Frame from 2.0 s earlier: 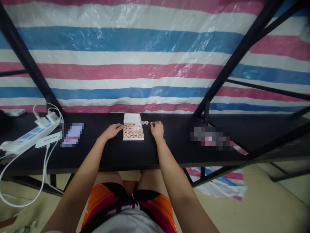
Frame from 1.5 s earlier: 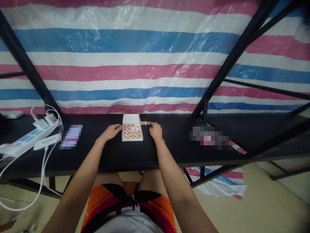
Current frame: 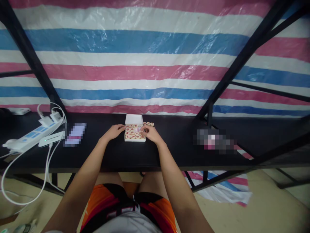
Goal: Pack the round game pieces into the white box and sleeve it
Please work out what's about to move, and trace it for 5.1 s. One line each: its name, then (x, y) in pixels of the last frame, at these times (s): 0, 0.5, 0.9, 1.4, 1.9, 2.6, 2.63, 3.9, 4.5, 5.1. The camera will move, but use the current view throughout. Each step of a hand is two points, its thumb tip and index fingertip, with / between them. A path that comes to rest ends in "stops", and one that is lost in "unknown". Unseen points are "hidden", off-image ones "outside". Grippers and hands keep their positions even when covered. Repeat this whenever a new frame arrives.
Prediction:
round wooden game piece: (143, 130) (158, 127) (159, 126) (157, 126) stops
round wooden game piece: hidden hidden hidden hidden hidden (137, 132) (138, 132) (159, 127) stops
right hand: (141, 132)/(141, 132) (160, 126)/(160, 125) (160, 125)/(160, 124) (160, 126)/(159, 125) (160, 128)/(156, 125) (136, 133)/(136, 133) (136, 134)/(136, 133) (163, 127)/(161, 125) (163, 130)/(160, 125) (141, 135)/(140, 133)

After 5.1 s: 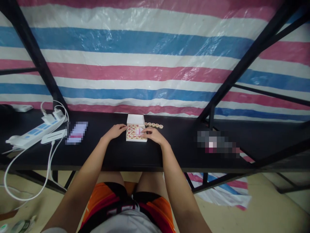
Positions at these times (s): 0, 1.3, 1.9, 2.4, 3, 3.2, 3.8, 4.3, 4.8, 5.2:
round wooden game piece: (161, 126) (161, 126) (161, 127) (152, 128) hidden hidden hidden hidden (150, 127) (150, 127)
round wooden game piece: (143, 133) (148, 128) stops
round wooden game piece: hidden hidden hidden hidden hidden (137, 132) (139, 132) (144, 130) (156, 129) (156, 129)
right hand: (142, 135)/(142, 133) (148, 129)/(146, 128) (162, 129)/(162, 128) (155, 130)/(151, 128) (147, 129)/(144, 126) (138, 134)/(135, 131) (139, 136)/(137, 133) (145, 133)/(142, 130) (156, 129)/(156, 129) (157, 130)/(154, 128)

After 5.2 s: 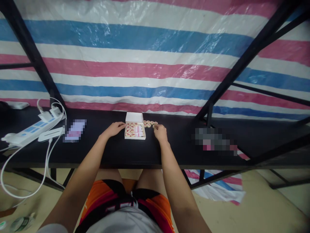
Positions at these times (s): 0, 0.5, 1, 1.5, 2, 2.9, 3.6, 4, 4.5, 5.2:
round wooden game piece: hidden hidden hidden (138, 129) (159, 126) stops
round wooden game piece: hidden hidden hidden hidden hidden hidden (132, 133) (138, 128) (147, 128) (147, 128)
right hand: (156, 128)/(153, 126) (154, 128)/(151, 125) (139, 128)/(137, 124) (139, 131)/(136, 128) (160, 128)/(160, 124) (157, 126)/(154, 123) (131, 136)/(131, 134) (138, 129)/(136, 128) (148, 128)/(145, 128) (133, 134)/(131, 134)

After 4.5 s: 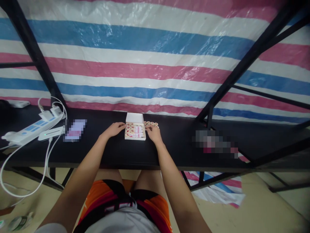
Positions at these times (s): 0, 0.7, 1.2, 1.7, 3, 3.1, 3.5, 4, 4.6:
round wooden game piece: hidden (133, 132) (152, 126) (150, 129) stops
round wooden game piece: hidden hidden hidden hidden (134, 129) (135, 129) (141, 127) (154, 129) (153, 130)
right hand: (148, 129)/(145, 129) (133, 134)/(131, 134) (151, 126)/(150, 126) (151, 129)/(149, 129) (134, 132)/(132, 131) (134, 132)/(133, 131) (142, 128)/(139, 128) (154, 131)/(153, 131) (135, 133)/(134, 131)

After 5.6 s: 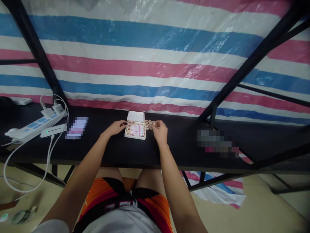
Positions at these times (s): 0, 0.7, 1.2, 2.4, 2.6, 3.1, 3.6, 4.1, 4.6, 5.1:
round wooden game piece: hidden hidden hidden (129, 130) (130, 132) (150, 129) (148, 130) stops
round wooden game piece: hidden hidden hidden hidden hidden hidden (129, 124) (136, 128) (152, 126) (152, 130)
left hand: (127, 126)/(128, 123) (128, 126)/(128, 124) (128, 127)/(128, 124) (128, 127)/(128, 126) (128, 127)/(129, 126) (130, 127)/(129, 126) (131, 127)/(131, 125) (137, 130)/(137, 129) (130, 123)/(130, 123) (129, 127)/(130, 124)
right hand: (153, 125)/(153, 123) (159, 129)/(159, 129) (158, 128)/(159, 126) (128, 133)/(129, 132) (129, 133)/(130, 132) (151, 128)/(151, 128) (148, 127)/(146, 127) (138, 131)/(135, 129) (150, 127)/(151, 125) (152, 132)/(152, 129)

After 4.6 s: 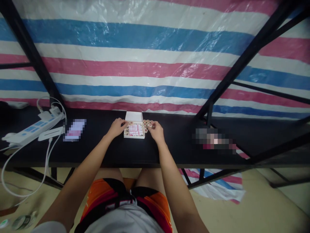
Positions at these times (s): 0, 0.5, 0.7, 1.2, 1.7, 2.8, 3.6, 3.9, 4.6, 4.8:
round wooden game piece: hidden hidden hidden (128, 126) (136, 128) (155, 131) hidden hidden hidden hidden
left hand: (128, 123)/(128, 124) (128, 127)/(129, 125) (128, 127)/(128, 127) (128, 127)/(129, 126) (135, 130)/(134, 129) (128, 127)/(130, 124) (135, 131)/(135, 127) (135, 128)/(136, 125) (134, 130)/(135, 130) (134, 131)/(135, 130)
right hand: (148, 127)/(150, 125) (151, 132)/(150, 129) (151, 132)/(150, 129) (150, 130)/(148, 127) (141, 132)/(137, 127) (154, 129)/(153, 131) (146, 128)/(145, 129) (144, 130)/(142, 131) stops

